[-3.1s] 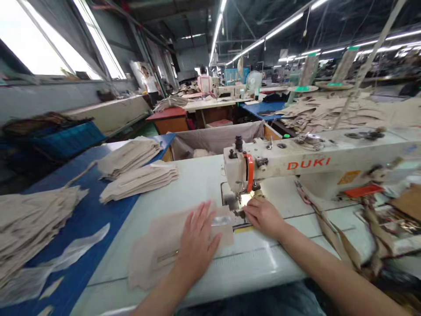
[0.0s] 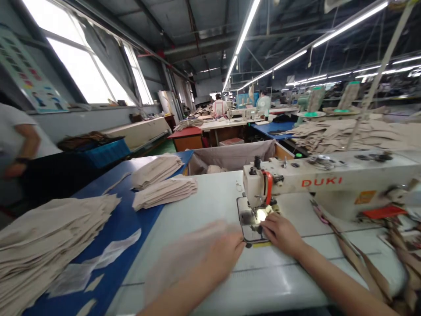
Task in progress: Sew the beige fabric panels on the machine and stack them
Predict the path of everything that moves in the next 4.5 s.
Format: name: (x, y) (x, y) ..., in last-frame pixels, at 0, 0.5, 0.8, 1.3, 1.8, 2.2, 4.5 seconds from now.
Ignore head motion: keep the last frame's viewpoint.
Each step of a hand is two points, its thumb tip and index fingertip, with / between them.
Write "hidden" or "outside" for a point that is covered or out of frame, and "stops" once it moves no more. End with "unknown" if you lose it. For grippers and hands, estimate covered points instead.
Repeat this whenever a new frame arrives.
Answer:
beige fabric panel with zipper: (186, 259) (202, 256) (205, 252) stops
strip of white labels: (97, 262) (97, 262) (97, 262) (109, 258) (105, 259) (102, 258) hidden
left hand: (243, 244)/(244, 249) (236, 255)/(239, 235) (237, 255)/(239, 235) (120, 250)/(127, 243) (124, 247)/(128, 250) (125, 245)/(128, 249) unknown
right hand: (263, 225)/(261, 230) (259, 234)/(253, 234) (254, 258)/(247, 259) (254, 263)/(248, 258) (255, 263)/(247, 257) (253, 256)/(246, 256) (252, 261)/(247, 257)

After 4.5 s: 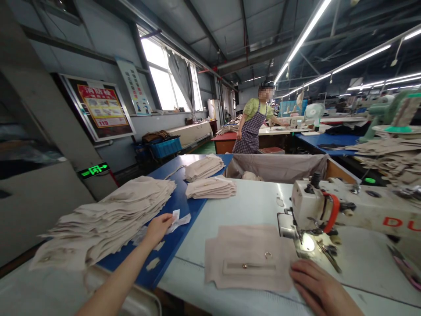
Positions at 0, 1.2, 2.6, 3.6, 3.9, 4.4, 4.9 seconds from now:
beige fabric panel with zipper: (249, 257) (245, 250) (245, 249) (245, 250) (249, 245) (252, 237) (251, 236)
small white label: hidden (273, 243) (272, 240) (271, 242) (276, 237) (278, 230) (279, 229)
right hand: (296, 287)/(289, 279) (293, 295)/(286, 268) (301, 299)/(290, 270) (301, 262)/(297, 258) (306, 254)/(303, 254) (307, 248)/(305, 250) (307, 246)/(304, 248)

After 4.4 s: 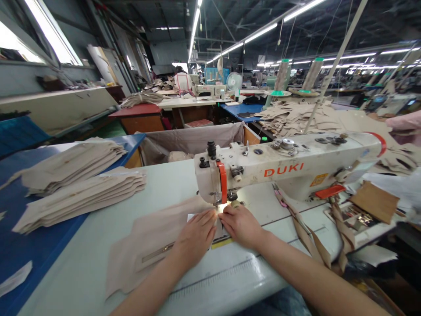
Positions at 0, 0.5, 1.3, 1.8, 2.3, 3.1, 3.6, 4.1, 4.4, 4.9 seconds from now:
beige fabric panel with zipper: (162, 243) (161, 242) (163, 238) (140, 273) (123, 276) (73, 195) stops
beige fabric panel with zipper: hidden hidden hidden outside outside outside outside hidden hidden (79, 251)
small white label: (195, 218) (195, 216) (195, 210) (196, 235) hidden hidden hidden hidden hidden hidden
left hand: (214, 226)/(220, 216) (215, 225)/(220, 215) (213, 217)/(218, 210) (188, 255)/(190, 227) outside/(115, 286) outside outside unknown
right hand: (222, 221)/(221, 223) (221, 220)/(221, 221) (222, 220)/(223, 223) (223, 225)/(221, 228) (223, 231)/(219, 233) (222, 238)/(218, 233) (222, 237)/(218, 231) (221, 238)/(220, 230) (221, 232)/(220, 232) (224, 225)/(223, 232)

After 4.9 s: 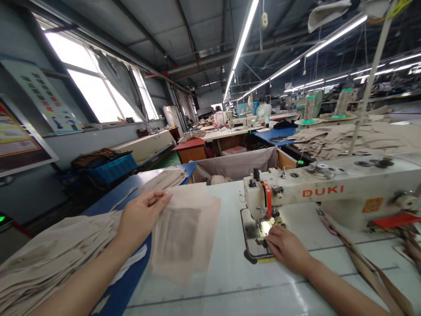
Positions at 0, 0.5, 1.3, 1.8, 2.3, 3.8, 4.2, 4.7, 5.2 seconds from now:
beige fabric panel with zipper: (184, 232) (221, 252) (211, 266) stops
strip of white labels: (130, 262) (130, 262) (130, 262) (106, 284) (106, 284) (114, 277) (123, 268) stops
left hand: (171, 194)/(168, 199) (245, 285)/(245, 268) (235, 268)/(233, 247) (83, 309)/(91, 290) outside/(91, 294) (107, 282)/(115, 273) (123, 270)/(129, 272) (118, 270)/(124, 271) (115, 263)/(120, 264)
right hand: (268, 240)/(268, 248) (268, 239)/(268, 247) (256, 279)/(246, 274) (258, 282)/(248, 273) (258, 283)/(249, 273) (257, 283)/(250, 272) (256, 282)/(249, 272) (256, 281)/(249, 273) (255, 279)/(247, 272)

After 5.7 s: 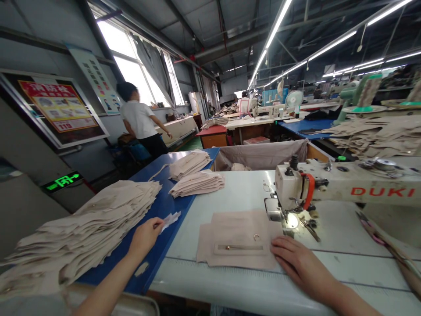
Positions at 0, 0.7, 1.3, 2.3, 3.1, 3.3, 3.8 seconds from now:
strip of white labels: (165, 222) (175, 214) stops
small white label: hidden (193, 222) (273, 234) (265, 224) (266, 225) (265, 224) (258, 225)
left hand: (160, 222)/(164, 225) (199, 220)/(200, 221) (265, 232)/(270, 238) (272, 228)/(280, 233) (271, 230)/(279, 235) (272, 230)/(280, 235) (274, 234)/(281, 235)
right hand: (277, 259)/(268, 253) (276, 255)/(267, 250) (287, 263)/(278, 251) (287, 258)/(279, 252) (286, 257)/(280, 253) (287, 258)/(279, 253) (286, 247)/(280, 244)

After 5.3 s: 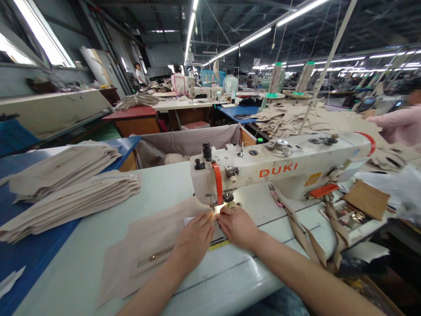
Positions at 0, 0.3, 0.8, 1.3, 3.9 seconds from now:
beige fabric panel with zipper: (155, 248) (156, 247) (157, 248) (158, 241) (71, 200)

